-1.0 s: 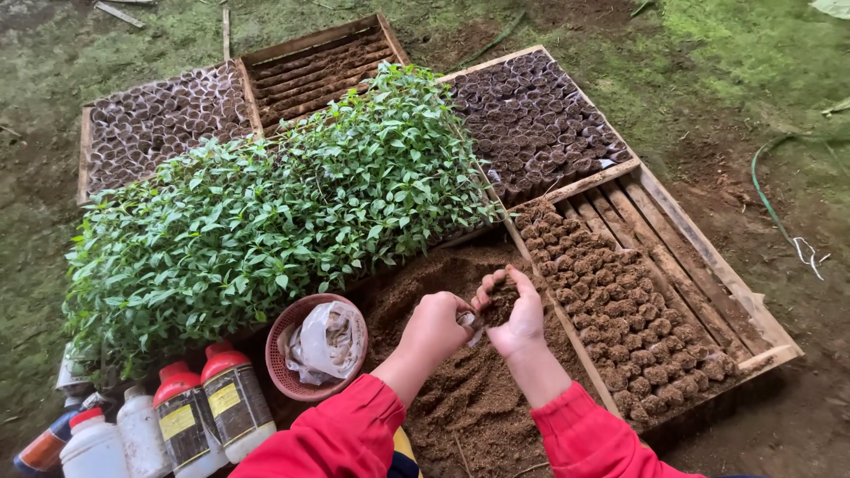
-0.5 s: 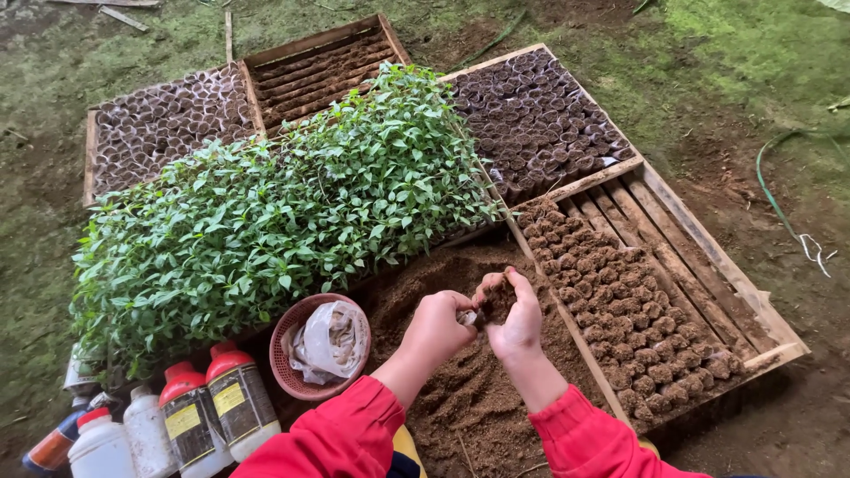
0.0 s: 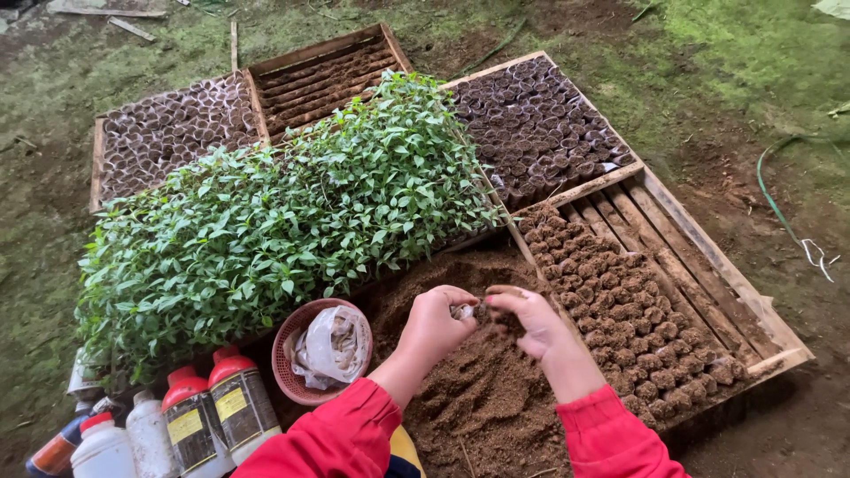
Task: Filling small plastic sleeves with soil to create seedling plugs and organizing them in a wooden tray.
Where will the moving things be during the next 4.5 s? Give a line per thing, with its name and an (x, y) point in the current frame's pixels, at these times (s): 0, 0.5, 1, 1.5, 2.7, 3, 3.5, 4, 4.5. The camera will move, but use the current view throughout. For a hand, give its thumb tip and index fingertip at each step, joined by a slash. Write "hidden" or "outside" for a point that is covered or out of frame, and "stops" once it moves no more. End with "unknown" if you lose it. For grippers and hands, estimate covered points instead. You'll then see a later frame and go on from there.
small clear plastic sleeve: (473, 311) (474, 314) (469, 317) (476, 309) (488, 328) (484, 321) (490, 325) (484, 316) (484, 314)
handful of brown soil: (498, 312) (511, 307) (517, 297) (500, 303) (519, 298) (512, 302) (513, 296) hidden hidden
left hand: (469, 321)/(476, 306) (468, 321)/(477, 308) (476, 329)/(484, 311) (472, 314)/(480, 306) (485, 345)/(488, 322) (484, 338)/(486, 315) (482, 341)/(488, 313) (482, 336)/(486, 309) (486, 335)/(487, 294)
right hand: (490, 299)/(491, 291) (504, 282)/(501, 278) (531, 265)/(523, 275) (485, 315)/(487, 305) (517, 263)/(509, 277) (490, 322)/(497, 301) (517, 268)/(505, 271) (493, 296)/(487, 284) (495, 315)/(492, 289)

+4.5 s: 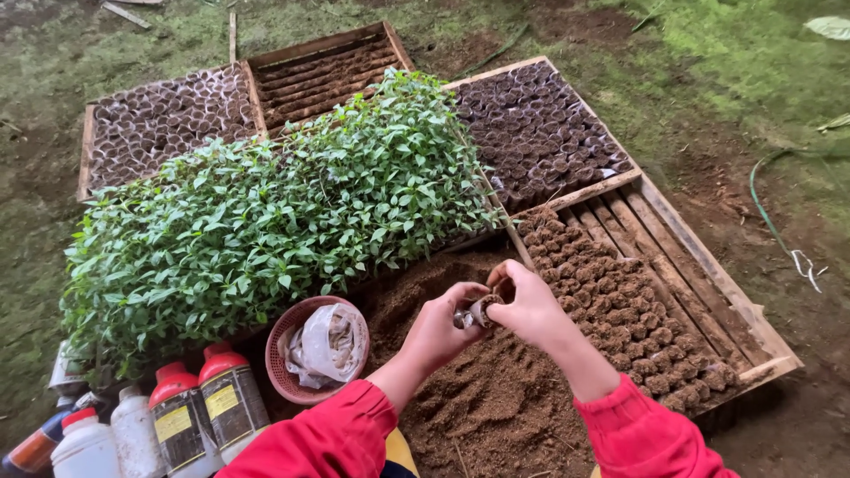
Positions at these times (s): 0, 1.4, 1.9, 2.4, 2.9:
small clear plastic sleeve: (483, 311) (496, 321) (510, 319) (524, 330) (534, 357)
left hand: (486, 331)/(487, 291) (497, 345)/(497, 317) (529, 339)/(528, 317) (530, 342)/(528, 326) (512, 371)/(506, 374)
right hand: (494, 313)/(492, 286) (535, 331)/(517, 306) (594, 340)/(518, 282) (552, 351)/(523, 325) (560, 371)/(548, 354)

